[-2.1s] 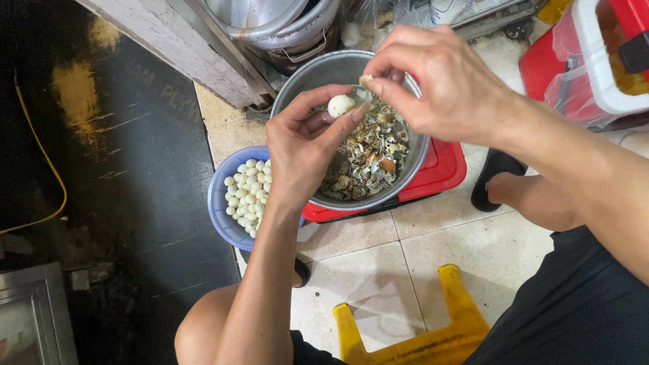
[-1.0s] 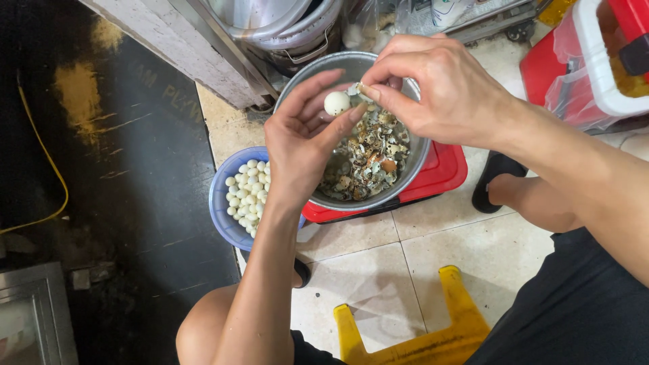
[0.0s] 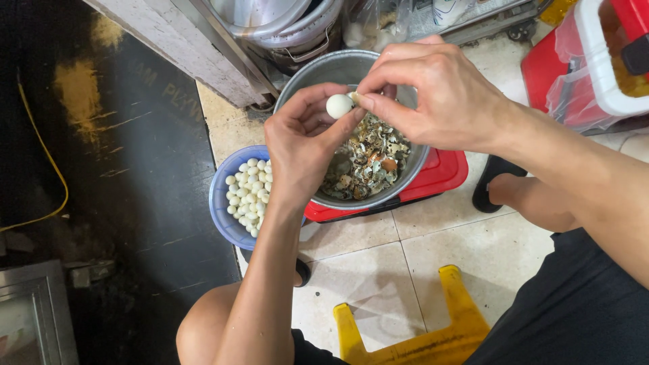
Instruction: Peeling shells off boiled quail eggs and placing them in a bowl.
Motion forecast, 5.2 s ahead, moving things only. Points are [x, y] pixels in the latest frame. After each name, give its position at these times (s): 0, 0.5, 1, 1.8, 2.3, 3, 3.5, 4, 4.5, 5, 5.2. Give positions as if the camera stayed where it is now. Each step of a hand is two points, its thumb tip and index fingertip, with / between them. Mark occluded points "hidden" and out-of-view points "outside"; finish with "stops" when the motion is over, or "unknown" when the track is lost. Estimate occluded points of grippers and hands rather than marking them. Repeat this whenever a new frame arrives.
quail egg: [340, 105] [327, 99] [315, 101] [339, 103] [349, 101] [331, 117] [295, 131] [258, 145] hidden hidden hidden
quail egg: hidden hidden hidden hidden hidden hidden hidden hidden hidden [337, 130] [338, 112]
left hand: [356, 113]/[344, 89] [334, 104]/[323, 65] [304, 92]/[299, 55] [343, 103]/[340, 67] [335, 104]/[341, 85] [322, 101]/[339, 108] [333, 132]/[332, 131] [268, 139]/[257, 133] [254, 204]/[255, 195] [302, 135]/[296, 124] [329, 114]/[334, 106]
right hand: [367, 106]/[366, 97] [376, 85]/[379, 76] [383, 86]/[386, 75] [367, 111]/[366, 101] [370, 98]/[366, 88] [375, 97]/[369, 79] [371, 130]/[367, 126] [362, 160]/[364, 157] [383, 169]/[386, 155] [348, 149]/[333, 130] [343, 133]/[330, 105]

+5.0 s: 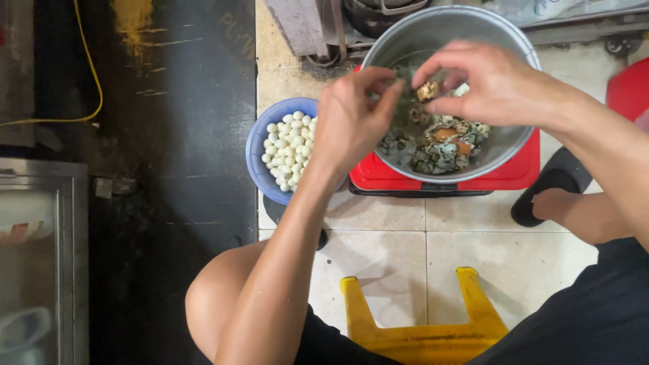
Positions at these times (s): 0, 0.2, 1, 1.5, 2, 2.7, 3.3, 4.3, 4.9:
quail egg: [427, 91] [446, 69] [445, 58] [493, 77] [474, 36] [409, 54] [438, 76] [458, 67] [458, 64]
left hand: [396, 87]/[389, 74] [439, 68]/[439, 62] [437, 39]/[453, 67] [485, 68]/[495, 71] [473, 15]/[485, 36] [395, 32]/[422, 41] [436, 47]/[438, 95] [464, 22]/[439, 81] [453, 39]/[454, 56]
right hand: [434, 115]/[421, 91] [446, 94]/[439, 58] [458, 81]/[462, 42] [501, 89]/[508, 68] [495, 39]/[504, 28] [431, 56]/[424, 41] [461, 89]/[457, 73] [497, 77]/[495, 60] [501, 73]/[494, 56]

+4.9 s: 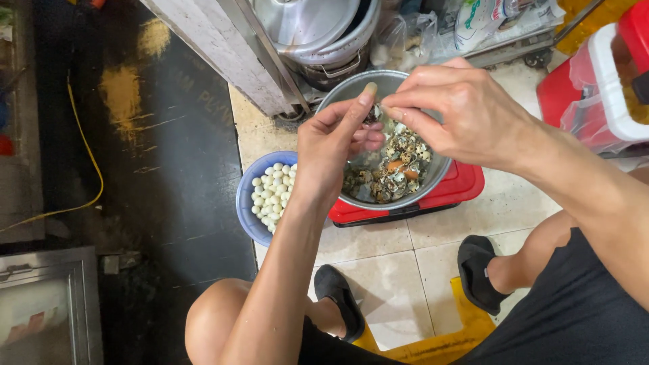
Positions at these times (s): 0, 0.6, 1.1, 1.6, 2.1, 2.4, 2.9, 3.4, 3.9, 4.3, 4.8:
left hand: [364, 99]/[373, 107] [368, 101]/[376, 103] [366, 112]/[371, 98] [368, 116]/[371, 102] [363, 119]/[367, 104] [366, 116]/[368, 97] [365, 114]/[368, 95] [364, 121]/[370, 96] [381, 126]/[371, 99] stops

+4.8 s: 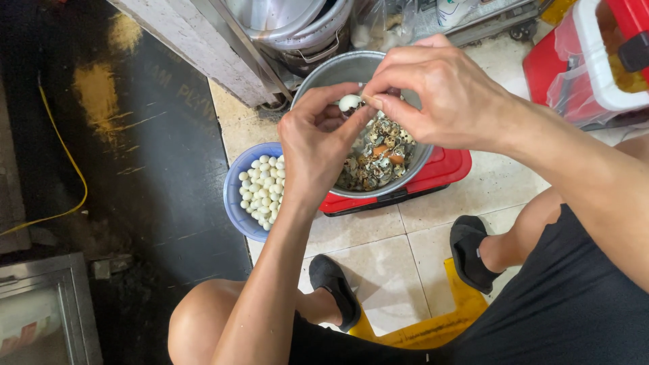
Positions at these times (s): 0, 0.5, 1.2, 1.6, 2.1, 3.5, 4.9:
quail egg: [351, 104] [346, 98] [339, 99] [347, 96] [339, 100] [347, 102] [341, 103]
left hand: [370, 111]/[355, 86] [365, 108]/[351, 80] [358, 105]/[341, 79] [361, 110]/[347, 67] [360, 107]/[349, 79] [360, 106]/[350, 87] [357, 105]/[347, 86]
right hand: [378, 106]/[374, 99] [382, 93]/[376, 83] [387, 84]/[386, 72] [394, 79]/[397, 72] [381, 99]/[376, 82] [371, 110]/[366, 94] [373, 104]/[367, 87]

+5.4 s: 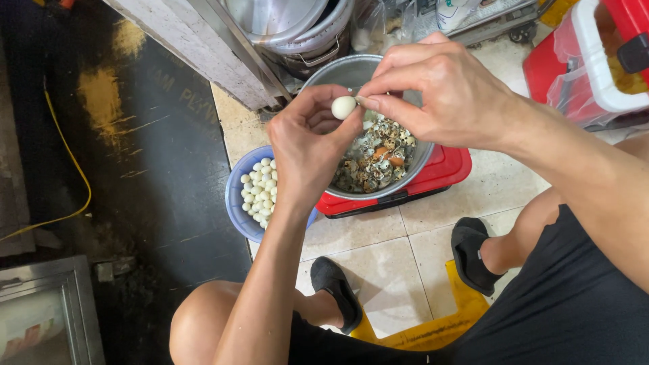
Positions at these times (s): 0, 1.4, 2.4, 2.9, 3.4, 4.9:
quail egg: [345, 107] [327, 97] [348, 103] [346, 100] hidden hidden
left hand: [360, 109]/[348, 93] [339, 107]/[328, 76] [358, 114]/[348, 86] [355, 117]/[340, 74] [353, 138]/[343, 123] [266, 198]/[264, 194]
right hand: [372, 110]/[368, 100] [407, 60]/[401, 49] [375, 104]/[372, 95] [373, 108]/[372, 93] [376, 129]/[378, 134] [374, 118]/[374, 118]

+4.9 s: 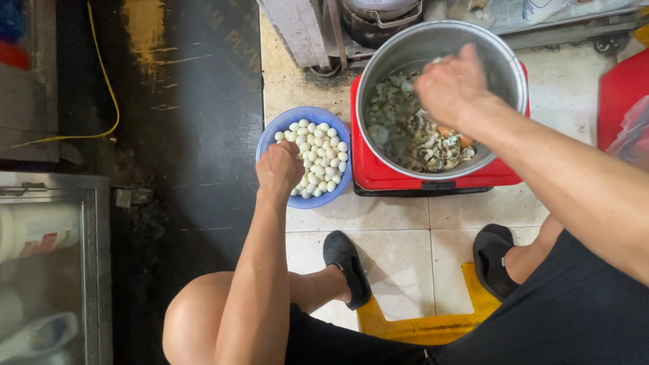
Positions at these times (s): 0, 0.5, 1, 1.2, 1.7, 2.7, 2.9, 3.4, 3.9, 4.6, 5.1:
quail egg: hidden hidden [431, 97] [446, 90] [445, 86] [448, 83] [443, 84] [448, 80] stops
left hand: [299, 160]/[298, 155] [295, 136]/[286, 132] [417, 92]/[425, 94] [427, 89]/[440, 85] [424, 70]/[434, 77] [434, 60]/[426, 92] [433, 65]/[435, 88] [434, 70]/[443, 61] [437, 74]/[443, 67] [437, 75]/[443, 58] [441, 74]/[443, 60]
right hand: [438, 95]/[437, 96] [408, 137]/[412, 137] [436, 113]/[433, 91] [452, 108]/[448, 86] [463, 95]/[465, 74] [485, 86]/[484, 76] [486, 80]/[487, 74] [480, 87]/[476, 73] [484, 88]/[482, 78] [480, 92]/[475, 75] [485, 92]/[479, 80]

